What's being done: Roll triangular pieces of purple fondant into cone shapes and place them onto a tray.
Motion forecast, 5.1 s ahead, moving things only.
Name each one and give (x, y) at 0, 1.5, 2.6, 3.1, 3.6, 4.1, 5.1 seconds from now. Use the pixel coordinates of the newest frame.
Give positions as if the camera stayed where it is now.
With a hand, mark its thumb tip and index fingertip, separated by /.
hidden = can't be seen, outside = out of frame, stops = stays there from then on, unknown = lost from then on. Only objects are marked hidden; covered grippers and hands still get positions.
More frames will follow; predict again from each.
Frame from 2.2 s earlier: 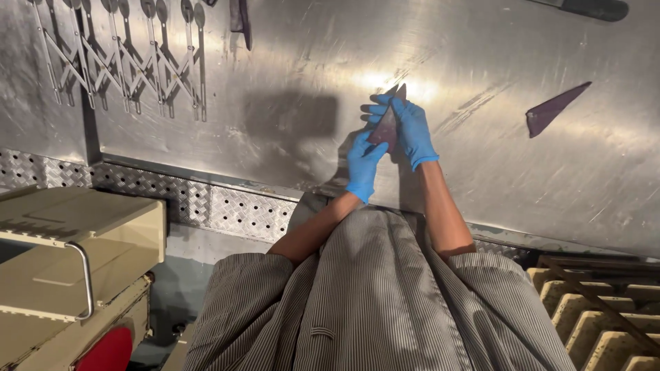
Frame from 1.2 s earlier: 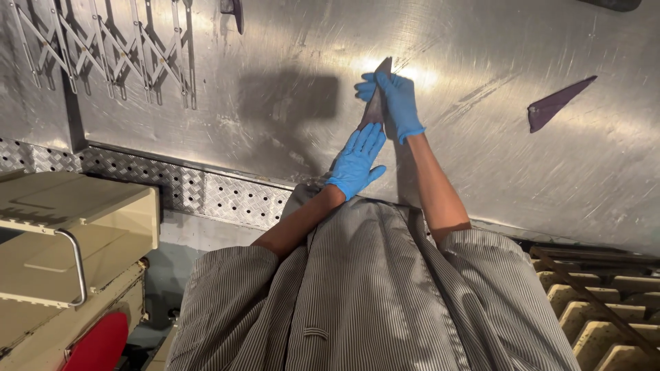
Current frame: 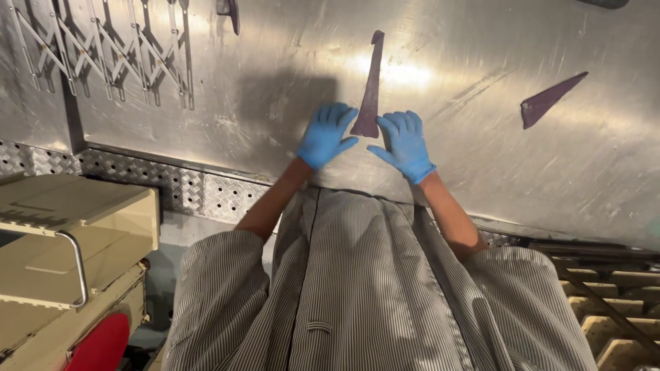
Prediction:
purple fondant piece: (370, 97) (370, 93) (371, 94) (371, 90) (373, 84) (375, 67) (490, 177)
left hand: (355, 138)/(352, 107) (361, 137)/(356, 126) (361, 121)/(363, 111) (367, 117)/(367, 106) (367, 109)/(370, 93) (374, 100)/(386, 76) (476, 175)/(483, 162)
right hand: (370, 148)/(380, 116) (369, 136)/(374, 124) (367, 126)/(370, 113) (369, 117)/(371, 102) (373, 107)/(376, 89) (374, 99)/(381, 81) (505, 192)/(514, 161)

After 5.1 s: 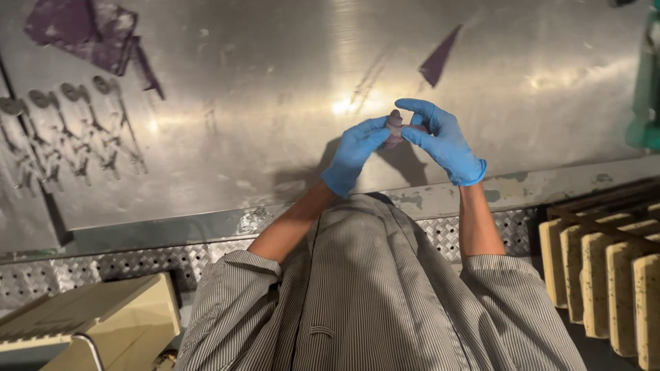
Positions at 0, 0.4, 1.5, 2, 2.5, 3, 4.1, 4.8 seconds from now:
purple fondant piece: (394, 128) (519, 159) (617, 109) outside outside outside hidden hidden
purple fondant piece: (438, 60) (438, 60) (438, 60) (438, 60) (438, 60) (438, 60) (406, 76) (427, 107)
left hand: (385, 132)/(391, 120) (510, 168)/(518, 151) (603, 117)/(610, 104) outside outside outside (394, 89)/(374, 84) (420, 118)/(413, 96)
right hand: (403, 133)/(400, 104) (531, 166)/(533, 134) (632, 118)/(653, 83) outside outside outside outside (434, 110)/(418, 108)

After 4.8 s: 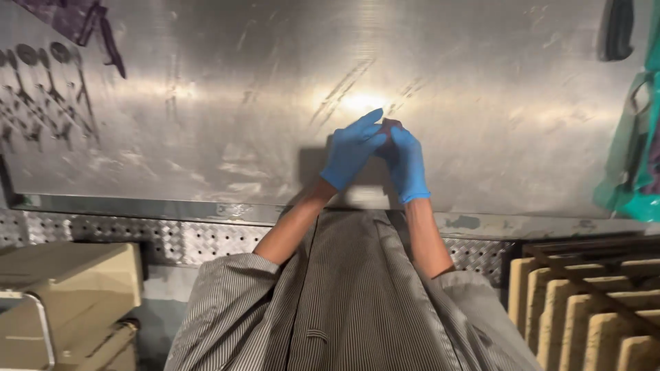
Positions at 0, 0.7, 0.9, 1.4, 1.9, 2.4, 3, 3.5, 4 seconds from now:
purple fondant piece: (389, 130) (316, 150) (315, 153) (297, 149) (293, 140) (291, 116) (286, 131) stops
left hand: (382, 139)/(379, 116) (316, 160)/(320, 148) (317, 164)/(318, 155) (297, 176)/(300, 171) (320, 194)/(312, 159) (322, 193)/(313, 157) (292, 172)/(288, 153) (288, 165)/(293, 158) (295, 162)/(291, 157)
right hand: (400, 133)/(385, 128) (329, 134)/(312, 131) (321, 129)/(302, 134) (300, 124)/(296, 127) (297, 112)/(292, 117) (291, 26)/(287, 37) (304, 171)/(306, 147) (313, 168)/(311, 158) (310, 166)/(310, 158)

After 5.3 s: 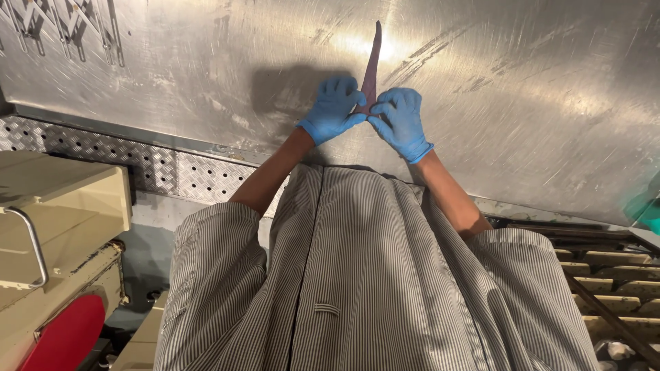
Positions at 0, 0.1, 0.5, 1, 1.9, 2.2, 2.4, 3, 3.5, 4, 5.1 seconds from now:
purple fondant piece: (369, 89) (370, 88) (368, 90) (369, 90) (370, 85) (371, 83) (372, 79) (382, 72) (401, 110) (451, 145) (617, 208)
left hand: (364, 119)/(359, 104) (365, 118)/(362, 104) (358, 117)/(360, 110) (358, 118)/(363, 106) (364, 111)/(367, 93) (369, 105)/(368, 88) (369, 103)/(372, 76) (374, 74)/(377, 60) (395, 118)/(403, 100) (437, 150)/(449, 128) (609, 212)/(614, 191)
right hand: (367, 121)/(376, 110) (366, 125)/(372, 113) (371, 121)/(373, 108) (375, 118)/(371, 106) (369, 108)/(374, 91) (370, 103)/(372, 85) (371, 99)/(374, 81) (375, 94)/(400, 46) (406, 127)/(415, 80) (463, 161)/(478, 116) (641, 220)/outside

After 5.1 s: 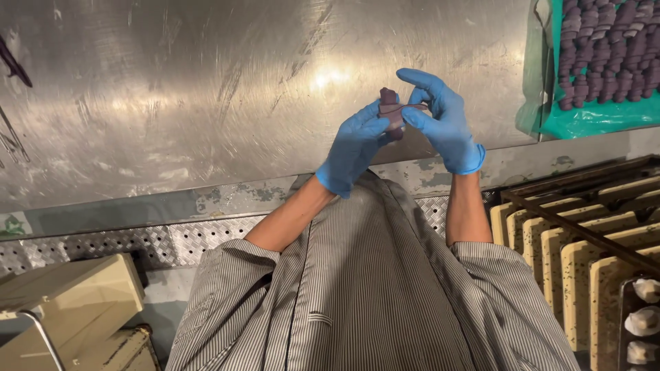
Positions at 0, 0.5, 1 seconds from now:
purple fondant piece: (391, 113) (368, 101) (359, 92)
left hand: (383, 119)/(396, 101) (362, 107)/(372, 85) (355, 100)/(368, 78)
right hand: (404, 115)/(404, 73) (395, 108)/(399, 64) (379, 98)/(378, 54)

